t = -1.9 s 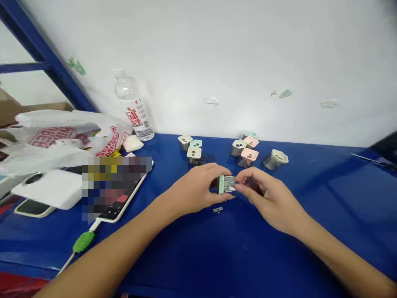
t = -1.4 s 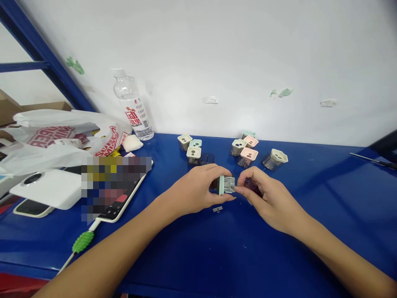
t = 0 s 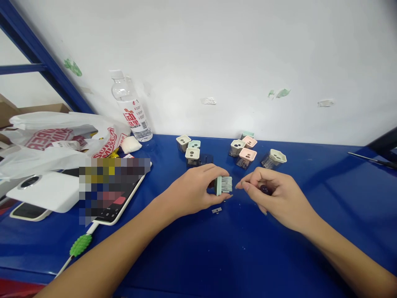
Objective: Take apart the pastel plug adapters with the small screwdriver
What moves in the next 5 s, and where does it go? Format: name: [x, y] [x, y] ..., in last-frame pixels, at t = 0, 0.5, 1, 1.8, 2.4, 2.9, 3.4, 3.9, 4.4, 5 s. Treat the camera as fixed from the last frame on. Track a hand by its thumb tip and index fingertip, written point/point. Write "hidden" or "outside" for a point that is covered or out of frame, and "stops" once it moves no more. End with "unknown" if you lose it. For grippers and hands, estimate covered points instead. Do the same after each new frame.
small purple and red screwdriver: [264, 190] [262, 188] [259, 185] [254, 186] [251, 190] [250, 189] [253, 186] [253, 183] [250, 187] [266, 211]
right hand: [240, 184]/[256, 195] [237, 186]/[241, 194] [234, 186]/[240, 187] [237, 186]/[230, 185] [231, 195]/[230, 187] [233, 190]/[226, 187] [234, 187]/[240, 191] [233, 186]/[240, 189] [227, 193]/[242, 192] [235, 183]/[235, 193]

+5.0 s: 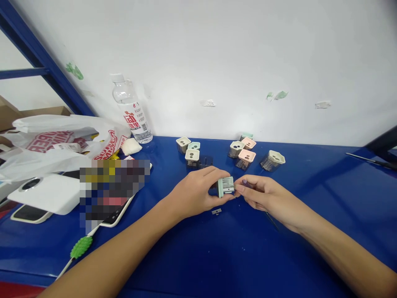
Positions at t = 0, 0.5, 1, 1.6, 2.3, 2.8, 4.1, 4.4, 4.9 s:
mint green sharpener lid: [226, 186] [218, 182] [214, 187] [210, 191] [213, 191] stops
small purple and red screwdriver: [265, 212] [267, 197] [251, 183] [255, 179] [258, 180] [254, 184] [256, 183] [258, 182] [259, 182]
small metal blade: [228, 190] [220, 185] [216, 187] [212, 191] hidden hidden hidden hidden hidden
left hand: [231, 197]/[231, 180] [222, 189]/[226, 172] [217, 191]/[228, 184] [221, 199]/[225, 194] [224, 193]/[221, 195] [222, 194]/[221, 195] [224, 195]/[223, 197] [224, 196]/[223, 198] [224, 198]/[226, 193]
right hand: [234, 184]/[234, 194] [252, 170]/[254, 188] [250, 179]/[244, 185] [261, 173]/[249, 178] [266, 177]/[253, 177] [260, 183]/[248, 183] [262, 181]/[250, 180] [266, 179]/[255, 177] [269, 180]/[269, 170]

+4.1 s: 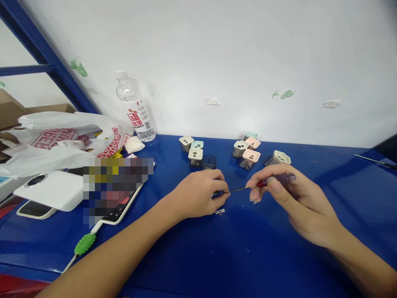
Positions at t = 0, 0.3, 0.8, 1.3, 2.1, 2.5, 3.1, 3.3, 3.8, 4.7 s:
mint green sharpener lid: [217, 194] [217, 194] [217, 193] [219, 196] [220, 195] [219, 195] [220, 195] [219, 194] [213, 189] [212, 201]
small purple and red screwdriver: [263, 183] [266, 182] [267, 183] [262, 189] [256, 191] [254, 190] [258, 193] [255, 190] [258, 195] [253, 197]
left hand: [228, 195]/[227, 197] [228, 196]/[227, 198] [229, 198]/[230, 193] [225, 202]/[240, 186] [224, 201]/[241, 182] [223, 198]/[240, 180] [225, 198]/[239, 179] [223, 197]/[238, 178] [216, 193]/[228, 185] [218, 213]/[221, 213]
right hand: [269, 182]/[258, 181] [274, 179]/[262, 177] [277, 181]/[278, 170] [270, 190]/[269, 178] [267, 194]/[259, 159] [267, 192]/[258, 158] [256, 198]/[251, 175] [263, 193]/[262, 157] [258, 191]/[255, 174] [251, 198]/[244, 184]

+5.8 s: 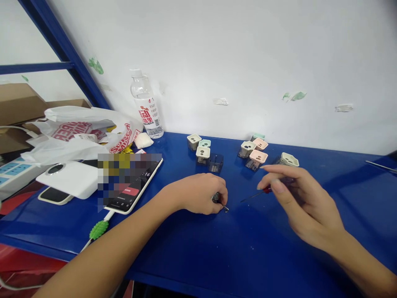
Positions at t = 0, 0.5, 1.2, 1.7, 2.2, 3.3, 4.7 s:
mint green sharpener lid: [216, 198] [221, 188] [235, 196] [237, 199] [220, 181] [220, 192] [221, 195]
small purple and red screwdriver: [267, 190] [259, 199] [266, 196] [264, 195] [276, 198] [277, 186] [272, 191]
small metal blade: [226, 209] [236, 196] [239, 197] [230, 189] [221, 182] hidden hidden
left hand: [219, 207]/[224, 210] [229, 195]/[235, 198] [243, 204]/[266, 172] [246, 203]/[267, 173] [232, 183]/[239, 182] [240, 207]/[238, 207] [236, 206]/[232, 209]
right hand: [272, 185]/[263, 170] [243, 198]/[244, 202] [243, 193]/[249, 207] [240, 193]/[253, 203] [261, 182]/[265, 195] [295, 178]/[277, 181] [290, 187]/[274, 186]

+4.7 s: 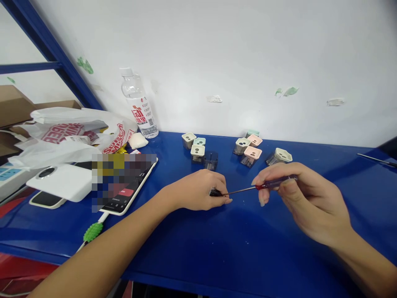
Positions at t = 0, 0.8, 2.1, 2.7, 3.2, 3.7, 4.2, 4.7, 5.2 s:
mint green sharpener lid: [215, 193] [217, 194] [221, 195] [221, 197] [221, 196] [220, 191] [216, 177] [213, 165] [210, 155]
small purple and red screwdriver: [262, 186] [265, 186] [254, 189] [254, 189] [251, 191] [270, 177] [266, 175] [270, 177] [270, 180]
left hand: [230, 202]/[226, 205] [234, 214]/[233, 201] [226, 207]/[247, 182] [227, 208]/[250, 181] [227, 208]/[249, 182] [228, 202]/[244, 179] [221, 171]/[225, 143] [228, 172]/[227, 155] [214, 168]/[220, 151]
right hand: [280, 182]/[264, 181] [281, 181]/[261, 170] [265, 192]/[265, 156] [266, 194]/[263, 160] [267, 194]/[261, 165] [281, 173]/[281, 151] [270, 169]/[262, 154] [274, 170]/[266, 153] [272, 170]/[262, 156]

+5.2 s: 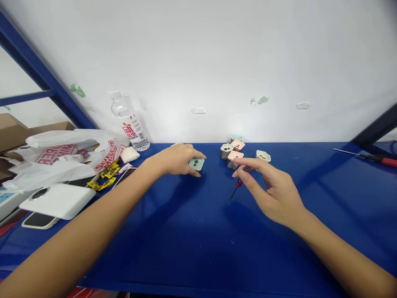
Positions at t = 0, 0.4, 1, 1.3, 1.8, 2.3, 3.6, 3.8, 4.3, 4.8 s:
mint green sharpener lid: [196, 163] [213, 190] [210, 201] [211, 205] [214, 204] [211, 196] [192, 165] [188, 161] [184, 161] [184, 161]
small purple and red screwdriver: [239, 182] hidden hidden hidden hidden hidden hidden hidden hidden [237, 194]
dark translucent sharpener container: hidden hidden [223, 203] [225, 203] [225, 204] [223, 205] [191, 171] [187, 168] [183, 167] [183, 167]
pink sharpener lid: [235, 156] [235, 156] [235, 156] [235, 156] [235, 156] [235, 156] [235, 156] [234, 163] [210, 190] [197, 188]
dark translucent sharpener container: [232, 164] [232, 164] [232, 164] [232, 164] [232, 164] [232, 164] [232, 164] [230, 171] [216, 197] [220, 194]
left hand: [200, 176]/[205, 159] [222, 206]/[220, 179] [222, 232]/[216, 187] [229, 239]/[219, 176] [225, 217]/[217, 174] [230, 240]/[223, 168] [188, 174]/[194, 157] [190, 169]/[190, 152] [217, 203]/[210, 186] [203, 201]/[203, 179]
right hand: [241, 173]/[233, 162] [229, 194]/[220, 185] [219, 212]/[218, 207] [216, 208]/[218, 208] [211, 201]/[214, 204] [218, 191]/[209, 189] [230, 168]/[236, 153] [226, 170]/[232, 164] [210, 200]/[211, 183] [222, 202]/[214, 183]

